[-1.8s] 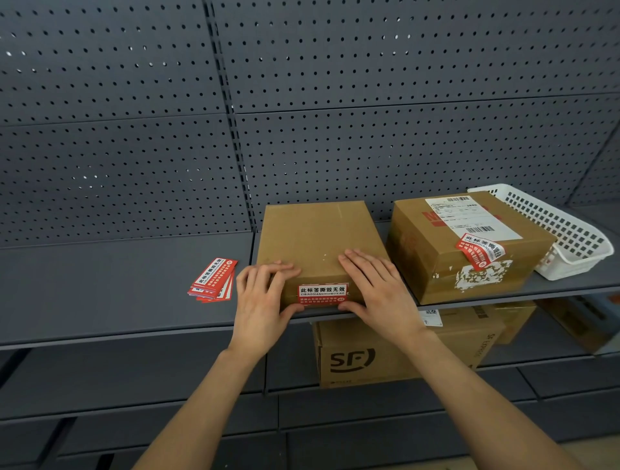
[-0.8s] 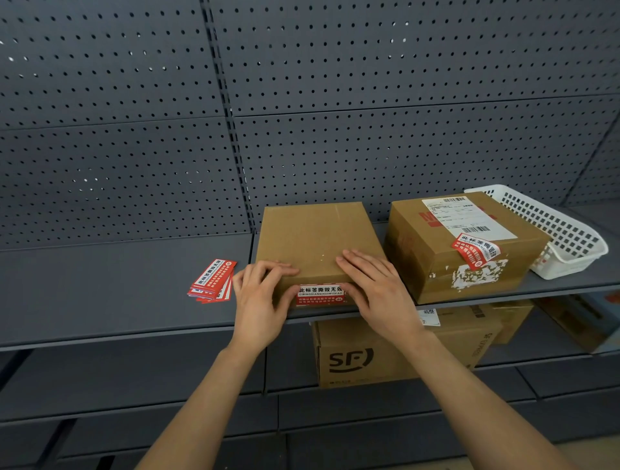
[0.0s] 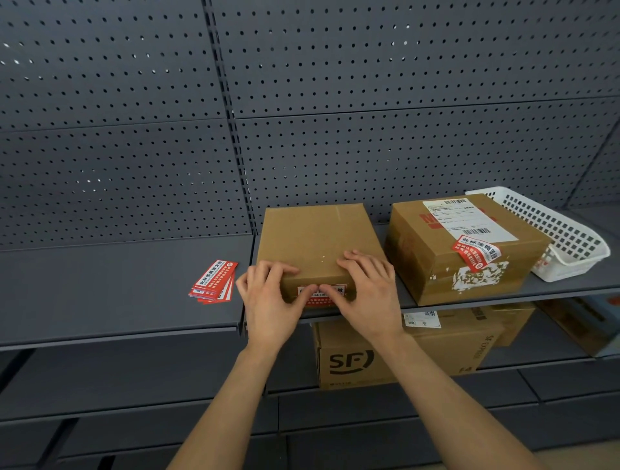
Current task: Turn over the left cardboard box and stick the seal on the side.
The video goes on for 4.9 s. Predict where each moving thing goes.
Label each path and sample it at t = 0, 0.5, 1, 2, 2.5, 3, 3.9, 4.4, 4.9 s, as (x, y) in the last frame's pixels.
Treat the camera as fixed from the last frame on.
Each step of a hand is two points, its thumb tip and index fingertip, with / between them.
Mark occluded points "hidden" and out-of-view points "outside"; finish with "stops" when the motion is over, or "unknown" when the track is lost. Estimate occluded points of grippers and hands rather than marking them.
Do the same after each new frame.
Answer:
left hand: (315, 286)/(296, 273) (312, 294)/(295, 272) (318, 304)/(294, 272) (301, 306)/(291, 270) (300, 301)/(294, 270) (297, 292)/(294, 271) (312, 305)/(292, 271) (301, 296)/(296, 271) (294, 281)/(286, 260)
right hand: (326, 283)/(343, 261) (331, 290)/(343, 258) (323, 301)/(344, 259) (336, 303)/(345, 256) (342, 293)/(344, 254) (344, 286)/(342, 255) (338, 300)/(345, 256) (344, 289)/(343, 255) (346, 282)/(353, 248)

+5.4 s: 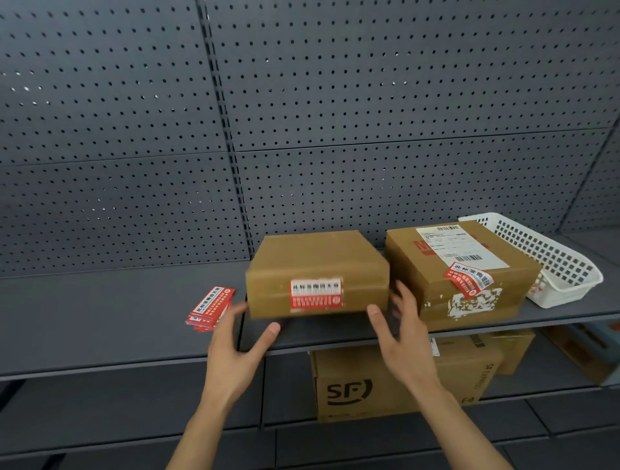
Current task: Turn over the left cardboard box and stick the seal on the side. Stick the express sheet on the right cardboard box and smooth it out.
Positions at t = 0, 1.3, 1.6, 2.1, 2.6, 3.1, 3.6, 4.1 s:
flat brown cardboard box: (317, 273) (322, 287) stops
left hand: (274, 327)/(257, 304) (264, 264)/(254, 261) (287, 243)/(292, 237) (396, 264)/(408, 260) (396, 283)/(406, 267) (428, 266)/(422, 269) (424, 262)/(424, 261) (411, 253)/(432, 264)
right hand: (373, 306)/(398, 276) (360, 242)/(368, 227) (452, 203)/(434, 199) (453, 251)/(449, 243) stops

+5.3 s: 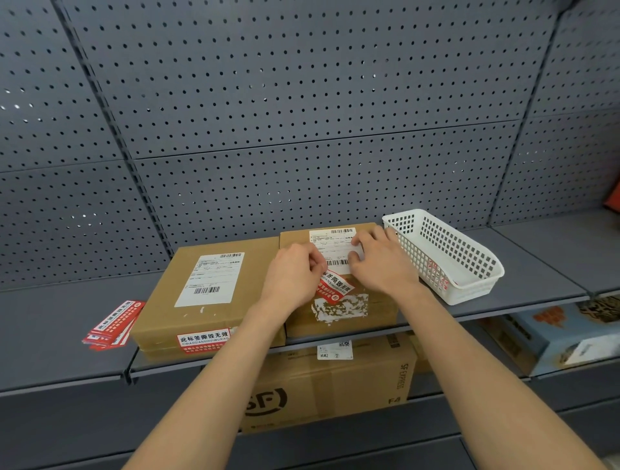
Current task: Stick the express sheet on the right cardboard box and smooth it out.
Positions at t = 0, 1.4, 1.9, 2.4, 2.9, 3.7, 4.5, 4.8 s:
red and white seal sticker: (332, 286) (332, 297) (335, 309) (348, 337) (329, 314) (340, 314) (338, 304) (337, 302)
left hand: (322, 262)/(323, 265) (324, 296)/(326, 291) (331, 330)/(332, 319) (329, 335)/(331, 326) (304, 313)/(304, 304) (320, 308)/(313, 305) (321, 301)/(315, 302) (320, 300)/(315, 303)
right hand: (352, 249)/(356, 240) (350, 248)/(353, 238) (350, 248)/(353, 237) (349, 249)/(353, 237) (386, 228)/(384, 227) (360, 317)/(361, 317) (358, 307)/(361, 308) (357, 304)/(360, 308)

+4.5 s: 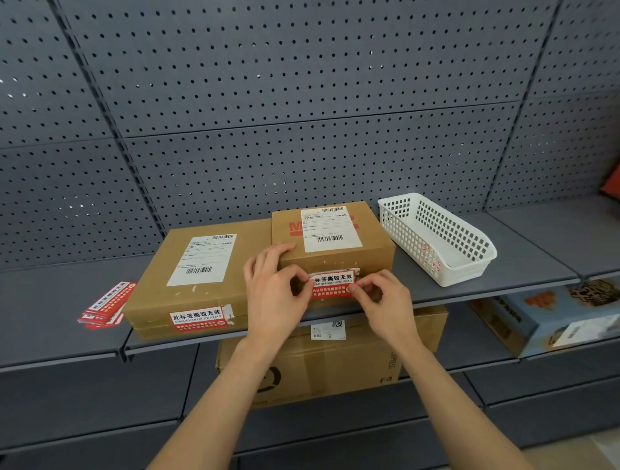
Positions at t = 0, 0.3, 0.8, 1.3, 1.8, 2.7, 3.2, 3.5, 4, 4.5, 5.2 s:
left hand: (314, 281)/(308, 282) (313, 281)/(308, 283) (311, 280)/(299, 287) (321, 279)/(294, 255) (324, 277)/(296, 246) (320, 271)/(296, 246) (314, 271)/(296, 245) (323, 278)/(295, 246) (328, 284)/(296, 247) (323, 289)/(295, 248) (314, 296)/(294, 246)
right hand: (351, 288)/(354, 290) (350, 286)/(353, 289) (347, 280)/(354, 291) (325, 273)/(372, 214) (326, 274)/(359, 238) (330, 271)/(359, 237) (338, 270)/(360, 237) (333, 274)/(359, 237) (328, 281)/(361, 239) (328, 288)/(361, 236) (337, 296)/(362, 236)

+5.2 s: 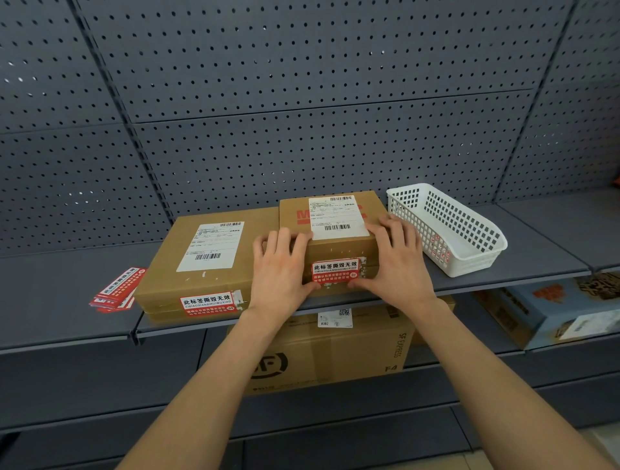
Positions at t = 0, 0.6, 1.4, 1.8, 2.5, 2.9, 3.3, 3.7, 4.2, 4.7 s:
left hand: (322, 284)/(303, 234) (318, 284)/(303, 234) (317, 273)/(303, 232) (316, 268)/(303, 232) (313, 261)/(305, 231) (312, 258)/(305, 231) (328, 259)/(305, 234) (317, 259)/(305, 232) (319, 272)/(304, 231) (332, 279)/(305, 236)
right hand: (345, 284)/(371, 224) (349, 280)/(372, 223) (351, 276)/(372, 223) (353, 270)/(373, 224) (358, 255)/(372, 225) (343, 257)/(369, 227) (336, 257)/(368, 229) (353, 258)/(368, 225) (346, 273)/(369, 225) (335, 274)/(372, 227)

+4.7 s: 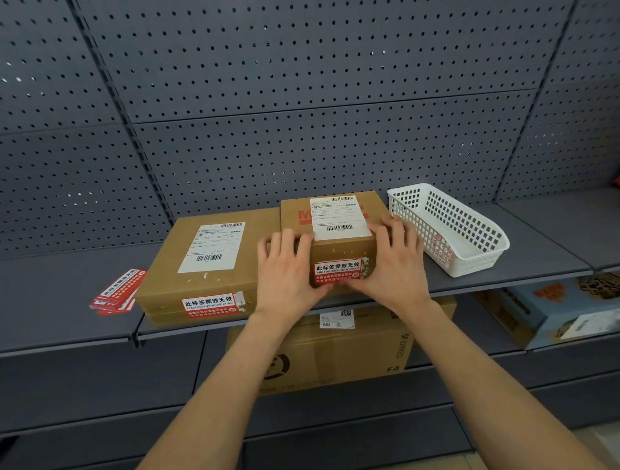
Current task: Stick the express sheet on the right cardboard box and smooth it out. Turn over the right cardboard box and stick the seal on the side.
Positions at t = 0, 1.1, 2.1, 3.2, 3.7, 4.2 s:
brown cardboard box with red MAKEUP print: (337, 243) (337, 243) (346, 197) (345, 259) (345, 251) (345, 251)
red and white seal sticker: hidden hidden (342, 157) (348, 265) stops
left hand: (335, 280)/(307, 237) (319, 263)/(309, 231) (269, 196)/(284, 226) (314, 238)/(338, 235) (343, 237)/(350, 243) (356, 246)/(355, 229)
right hand: (338, 274)/(374, 227) (359, 255)/(373, 224) (413, 182)/(395, 196) (384, 235)/(387, 216) stops

